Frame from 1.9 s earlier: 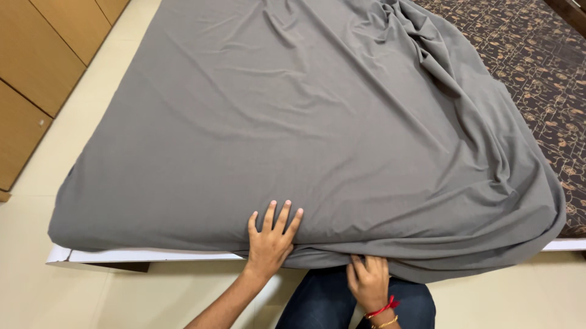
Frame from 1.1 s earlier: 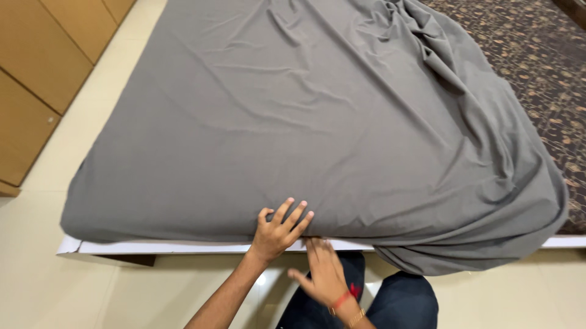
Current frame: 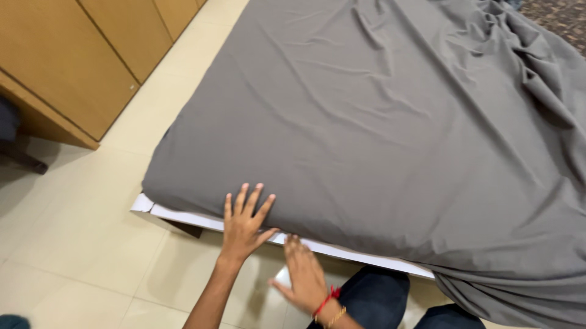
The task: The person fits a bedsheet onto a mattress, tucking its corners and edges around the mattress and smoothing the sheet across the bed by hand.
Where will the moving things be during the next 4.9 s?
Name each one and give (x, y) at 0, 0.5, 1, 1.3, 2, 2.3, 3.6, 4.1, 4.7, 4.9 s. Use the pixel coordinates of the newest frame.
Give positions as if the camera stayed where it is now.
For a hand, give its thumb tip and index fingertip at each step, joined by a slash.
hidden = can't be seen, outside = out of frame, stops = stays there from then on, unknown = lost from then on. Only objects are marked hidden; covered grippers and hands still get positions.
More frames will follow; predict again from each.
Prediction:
grey fitted bedsheet: (385, 137) (381, 138) (386, 140) (384, 143) (355, 142) (334, 143) (375, 144) (370, 122) (408, 121) (429, 138)
left hand: (278, 228)/(272, 194) (265, 228)/(269, 201) (249, 226)/(239, 226) (244, 223)/(243, 225) (177, 220)/(178, 220) (170, 215)/(166, 214) (332, 200)/(319, 160) (395, 230)/(392, 191) (474, 225)/(458, 186) (482, 225)/(472, 192)
right hand: (269, 279)/(287, 238) (272, 259)/(283, 233) (330, 254)/(343, 254) (299, 264)/(298, 254) (257, 264)/(261, 236) (242, 261)/(238, 240) (361, 225)/(392, 207) (511, 275)/(538, 268) (510, 264)/(529, 242) (583, 242)/outside

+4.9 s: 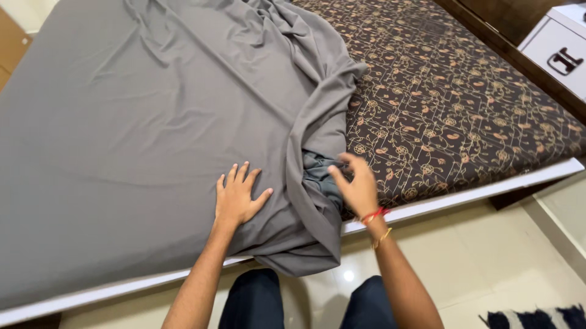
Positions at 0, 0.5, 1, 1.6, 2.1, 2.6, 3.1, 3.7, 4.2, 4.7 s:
grey fitted bedsheet: (174, 142) (181, 152) (206, 148) (219, 138) (220, 131) (246, 127) (269, 130) (271, 136) (285, 143) (278, 145)
left hand: (270, 192)/(257, 168) (273, 193)/(259, 171) (272, 193)/(258, 170) (322, 171)/(309, 148) (319, 171)/(307, 148) (318, 171)/(307, 147) (327, 171)/(313, 148) (330, 170)/(318, 147) (335, 172)/(323, 148) (334, 172)/(323, 148)
right hand: (325, 172)/(335, 157) (318, 161)/(331, 144) (438, 148)/(443, 137) (470, 154)/(460, 153) (428, 164)/(435, 166) (482, 157)/(495, 157) (435, 167)/(434, 171) (534, 116)/(530, 119) (482, 134)/(487, 123) (502, 125)/(505, 117)

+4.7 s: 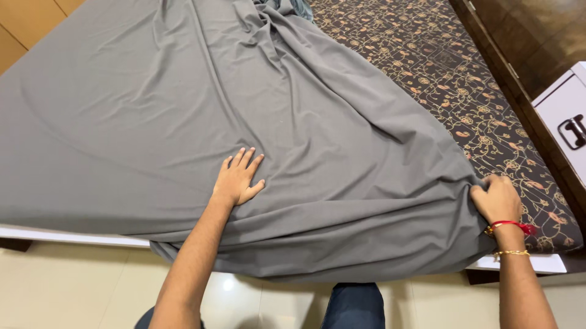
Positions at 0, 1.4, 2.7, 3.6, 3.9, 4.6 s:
grey fitted bedsheet: (233, 142) (207, 157) (191, 143) (184, 146) (185, 147) (182, 143)
left hand: (263, 182)/(260, 155) (256, 183)/(251, 183) (216, 248)/(219, 244) (207, 259)/(204, 241) (199, 250)/(202, 234) (185, 257)/(180, 234)
right hand: (476, 187)/(486, 178) (269, 303)/(270, 283) (283, 259)/(300, 252) (243, 268)/(257, 246) (240, 251)/(260, 241) (191, 260)/(209, 230)

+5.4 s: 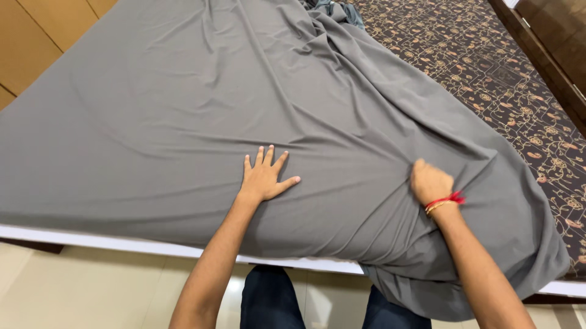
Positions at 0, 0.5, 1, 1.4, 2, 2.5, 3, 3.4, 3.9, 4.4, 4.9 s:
grey fitted bedsheet: (279, 146) (284, 147) (290, 147) (289, 153) (284, 152) (279, 150) (279, 149) (270, 148) (256, 136) (290, 132) (320, 147)
left hand: (298, 182)/(285, 152) (300, 184)/(288, 151) (306, 143)/(294, 121) (279, 196)/(270, 164) (258, 239)/(252, 218) (250, 230)/(258, 221) (254, 241)/(253, 213) (238, 204)/(225, 174) (365, 198)/(356, 160) (368, 197)/(363, 163) (381, 196)/(371, 167)
right hand: (415, 169)/(421, 171) (408, 151)/(415, 156) (395, 159)/(408, 141) (413, 149)/(423, 133) (271, 294)/(282, 248) (240, 305)/(252, 262) (256, 265)/(265, 231) (377, 209)/(392, 183) (372, 206)/(387, 182) (430, 217)/(449, 203) (473, 244)/(462, 230)

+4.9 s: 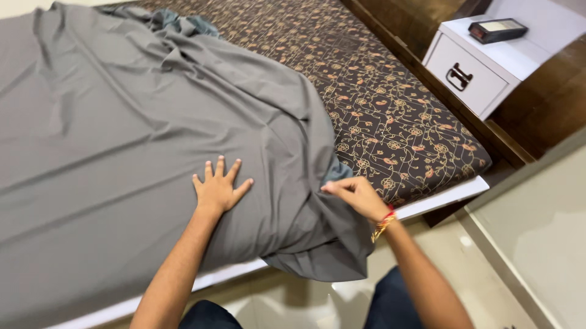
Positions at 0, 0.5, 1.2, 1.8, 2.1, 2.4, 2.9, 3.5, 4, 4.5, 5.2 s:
grey fitted bedsheet: (165, 160) (185, 155) (195, 162) (169, 159) (171, 150) (173, 153) (184, 160) (210, 156) (234, 155) (266, 151) (295, 150)
left hand: (253, 184)/(238, 160) (308, 187)/(288, 169) (308, 177)/(294, 180) (300, 168)/(314, 169) (306, 170)/(311, 175) (313, 172)/(313, 172) (316, 175)/(321, 180) (331, 181)/(323, 174) (348, 193)/(337, 170) (424, 155)/(428, 137) (464, 136)/(451, 132)
right hand: (328, 196)/(324, 187) (340, 186)/(346, 181) (383, 152)/(387, 151) (327, 176)/(328, 174) (328, 178)/(332, 173) (340, 166)/(334, 168) (371, 170)/(370, 156) (444, 169)/(429, 156) (467, 156)/(464, 149) (469, 163)/(469, 151) (506, 179)/(504, 160)

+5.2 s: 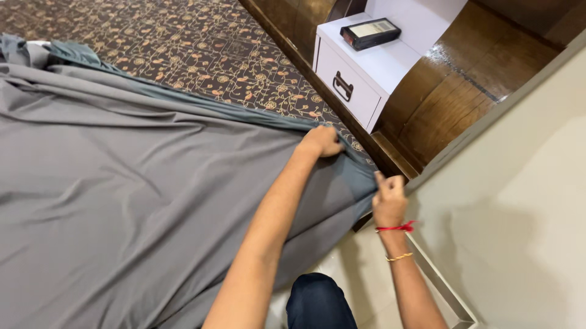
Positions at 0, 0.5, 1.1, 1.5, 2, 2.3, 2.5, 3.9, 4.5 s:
grey fitted bedsheet: (151, 196) (147, 191) (133, 200) (129, 202) (159, 203) (161, 198) (159, 201) (145, 196) (149, 200)
left hand: (343, 147)/(334, 143) (346, 142)/(336, 145) (340, 142)/(329, 150) (335, 175)/(336, 161) (343, 167)/(344, 159) (346, 158)/(348, 152) (341, 149)/(347, 142) (341, 125)/(338, 126) (330, 132)/(320, 134)
right hand: (382, 191)/(376, 172) (342, 191)/(340, 182) (320, 184)/(321, 186) (372, 172)/(372, 187) (380, 205)/(374, 200) (371, 232)/(368, 228) (365, 237)/(363, 234) (356, 226)/(345, 217) (382, 179)/(382, 185)

